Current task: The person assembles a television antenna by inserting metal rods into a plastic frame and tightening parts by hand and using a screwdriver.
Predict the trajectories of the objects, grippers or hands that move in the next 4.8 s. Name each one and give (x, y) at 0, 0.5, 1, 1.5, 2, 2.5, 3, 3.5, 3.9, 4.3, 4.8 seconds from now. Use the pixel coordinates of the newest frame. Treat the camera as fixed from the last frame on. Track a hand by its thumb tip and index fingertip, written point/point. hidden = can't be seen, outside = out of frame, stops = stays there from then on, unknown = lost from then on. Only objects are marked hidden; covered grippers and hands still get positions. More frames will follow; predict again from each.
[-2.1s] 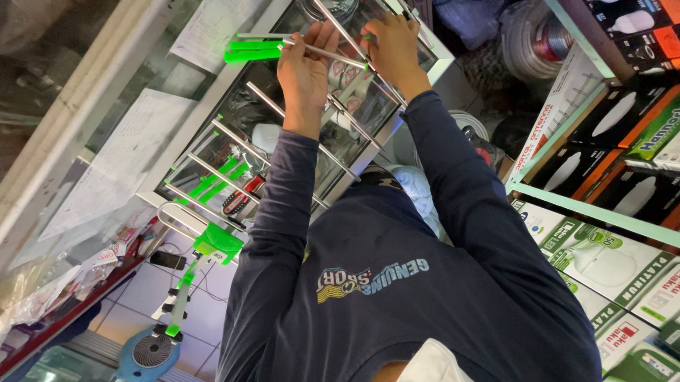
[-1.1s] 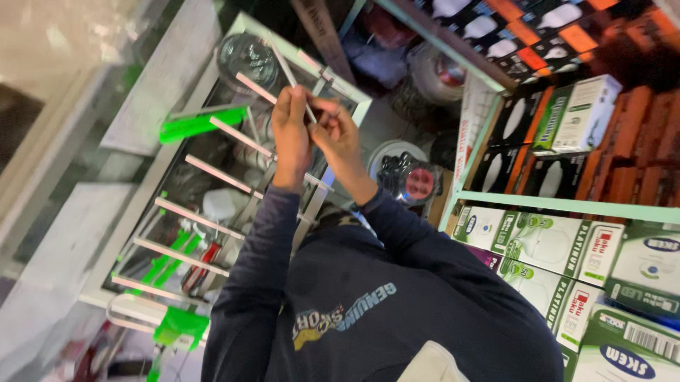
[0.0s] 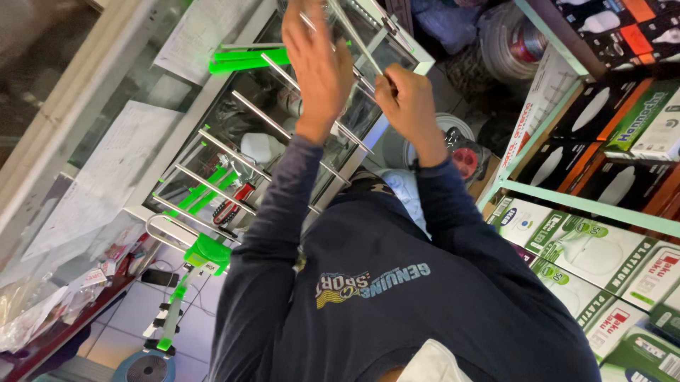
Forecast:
short metal rod: (356, 38) (324, 86) (330, 98) (327, 98) (328, 100) (326, 106) (328, 106) (329, 106) (312, 119) (324, 107) (373, 80)
small green end cap: hidden (366, 68) (373, 83) hidden hidden hidden hidden hidden hidden hidden hidden
left hand: (346, 40)/(332, 15) (357, 79)/(354, 67) (373, 90)/(361, 88) (358, 85)/(356, 82) (352, 89)/(350, 85) (345, 91)/(343, 91) (340, 94)/(340, 99) (331, 96)/(328, 101) (298, 90)/(297, 75) (296, 89)/(301, 81) (350, 84)/(338, 62)
right hand: (377, 79)/(386, 86) (369, 82)/(372, 61) (385, 40)/(375, 64) (373, 24)/(363, 55) (373, 27)/(364, 56) (352, 84)/(345, 77) (350, 83)/(344, 83) (357, 74)/(351, 75) (325, 74)/(326, 67) (331, 77)/(332, 69) (387, 101)/(381, 95)

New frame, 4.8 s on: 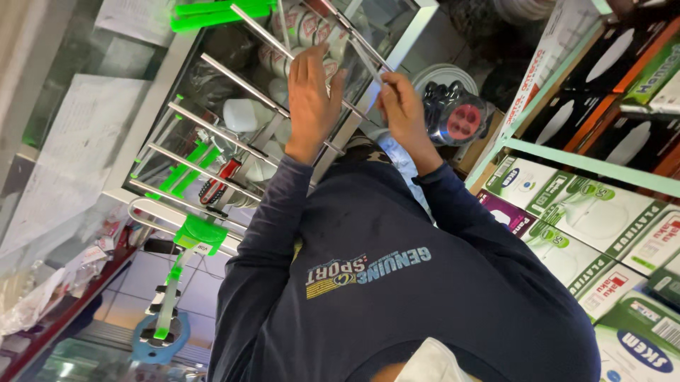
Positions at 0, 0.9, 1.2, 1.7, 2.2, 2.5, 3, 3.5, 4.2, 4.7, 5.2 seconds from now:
TV antenna with metal rods and green fittings: (283, 111) (283, 111) (283, 111) (283, 111) (283, 111) (283, 111) (283, 111) (283, 111) (328, 65) (331, 72) (324, 68)
short metal rod: (368, 64) (267, 75) (236, 62) (267, 70) (262, 58) (257, 58) (242, 41) stops
small green end cap: hidden hidden hidden (294, 61) (293, 57) hidden hidden hidden (396, 73) (392, 69) (398, 69)
left hand: (340, 72)/(326, 48) (273, 77)/(280, 82) (233, 83)/(224, 64) (248, 74)/(248, 74) (244, 54)/(242, 54) (245, 63)/(236, 52) (319, 134)/(298, 101) (326, 109)/(309, 77) (368, 57)/(349, 14) (386, 51)/(367, 6) (383, 47)/(362, 5)
right hand: (383, 87)/(377, 79) (314, 90)/(310, 79) (343, 66)/(339, 54) (296, 64)/(295, 54) (295, 61)/(293, 50) (296, 54)/(293, 45) (384, 88)/(384, 80) (411, 123)/(411, 119) (400, 78)/(399, 74) (394, 72)/(393, 69) (401, 71)/(399, 68)

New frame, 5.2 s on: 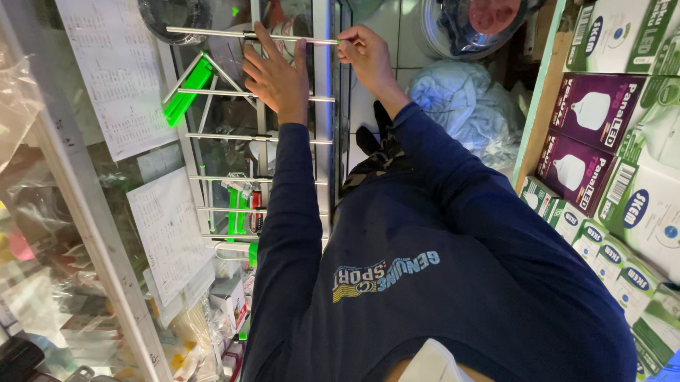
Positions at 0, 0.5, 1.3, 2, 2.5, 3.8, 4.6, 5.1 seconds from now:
TV antenna with metal rods and green fittings: (261, 98) (258, 100) (257, 99) (264, 103) (266, 105) (277, 140) (316, 203) (309, 217)
left hand: (302, 40)/(253, 24) (300, 40)/(252, 25) (302, 38)/(250, 22) (302, 40)/(248, 10) (303, 42)/(249, 17) (281, 59)/(254, 31) (317, 137)/(269, 122) (298, 150)/(271, 138)
right hand: (343, 43)/(341, 40) (340, 43)/(340, 44) (344, 44)/(328, 36) (346, 35)/(316, 34) (342, 35)/(321, 39) (259, 34)/(241, 19) (248, 152)/(247, 148) (298, 121)/(298, 111)

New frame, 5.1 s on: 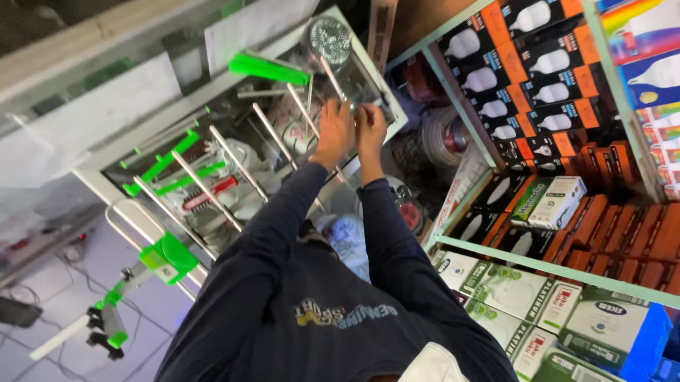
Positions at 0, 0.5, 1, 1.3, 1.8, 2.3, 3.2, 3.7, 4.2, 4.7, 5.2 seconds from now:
TV antenna with metal rods and green fittings: (294, 167) (294, 166) (306, 179) (309, 180) (298, 170) (295, 174) (295, 155) (304, 153) (295, 147) (290, 146) (283, 141)
left hand: (352, 116)/(350, 96) (352, 105)/(354, 97) (331, 83)/(334, 77) (320, 74)/(320, 69) (315, 67)/(315, 67) (322, 57)/(321, 58) (321, 31)/(322, 28) (331, 26)/(329, 29) (334, 18)/(352, 33) (338, 2)/(345, 35) outside/(327, 25)
right hand: (360, 106)/(360, 103) (366, 104)/(366, 102) (352, 103)/(357, 90) (357, 109)/(357, 97) (348, 98)/(347, 84) (345, 97)/(344, 82) (342, 74)/(346, 57) (354, 67)/(355, 52) (356, 63)/(362, 52) (367, 100)/(382, 82) (367, 116)/(369, 112)

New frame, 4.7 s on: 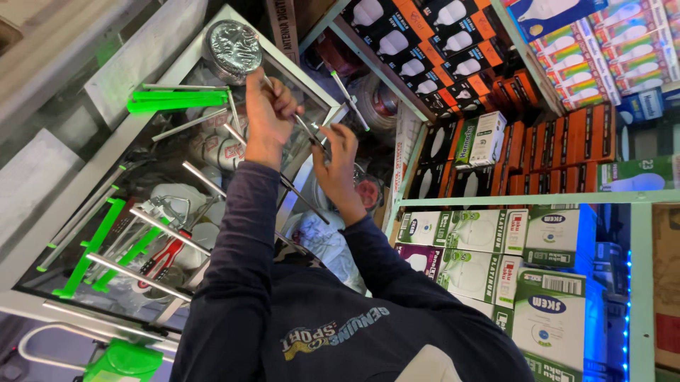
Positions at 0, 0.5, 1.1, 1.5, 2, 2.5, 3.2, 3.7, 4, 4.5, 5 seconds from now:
TV antenna with metal rods and green fittings: (255, 218) (247, 211) (229, 199) (227, 188) (230, 183) (226, 182) (231, 185) (241, 178) (255, 188) (260, 186) (271, 180)
small green end cap: hidden hidden hidden hidden (207, 52) (201, 48) (205, 49) (240, 47) (245, 54) hidden hidden
small green end cap: hidden hidden hidden hidden hidden (321, 147) (327, 155) (330, 152) (336, 152) (351, 156) hidden
left hand: (255, 67)/(273, 94) (248, 65)/(253, 89) (216, 65)/(217, 70) (200, 48)/(195, 51) (214, 57)/(208, 52) (213, 52)/(200, 46) (217, 55)/(205, 49) (227, 160)/(220, 144) (242, 263)/(238, 250) (215, 296)/(175, 277) (199, 307)/(163, 283)
right hand: (314, 147)/(323, 127) (320, 159)/(320, 153) (305, 145)/(305, 145) (319, 145)/(314, 141) (318, 145)/(313, 141) (320, 146)/(317, 140) (306, 179)/(291, 172) (304, 175)/(289, 168) (305, 177)/(292, 170) (321, 178)/(306, 172) (335, 174)/(323, 169)

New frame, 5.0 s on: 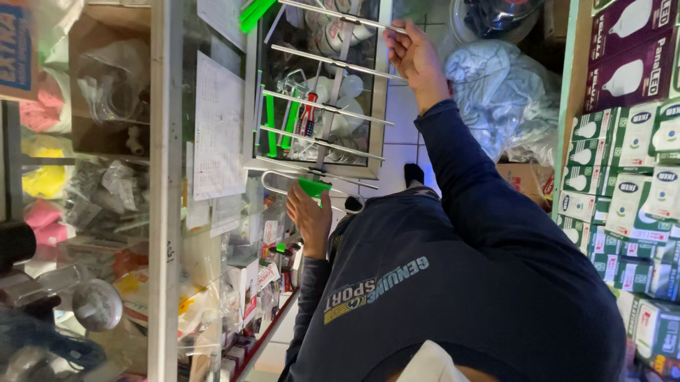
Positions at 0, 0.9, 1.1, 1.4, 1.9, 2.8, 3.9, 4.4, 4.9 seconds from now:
TV antenna with metal rods and green fittings: (339, 66) (326, 68) (323, 65) (317, 63) (320, 59) (315, 52) (330, 53) stops
short metal rod: hidden hidden hidden hidden hidden outside outside (338, 101) (326, 157)
left hand: (326, 191)/(294, 179) (327, 187)/(291, 174) (327, 186)/(291, 173) (330, 184)/(293, 172) (329, 180)/(290, 167) (323, 174)/(281, 161) (333, 164)/(291, 157) (350, 144)/(322, 121) (310, 155)/(315, 148)
right hand: (411, 23)/(396, 25) (389, 32)/(384, 39) (393, 26)/(391, 27) (332, 3)/outside (277, 13)/(266, 11) (314, 2)/outside (384, 47)/(382, 41) (377, 112)/(373, 107) (364, 160)/(359, 155)

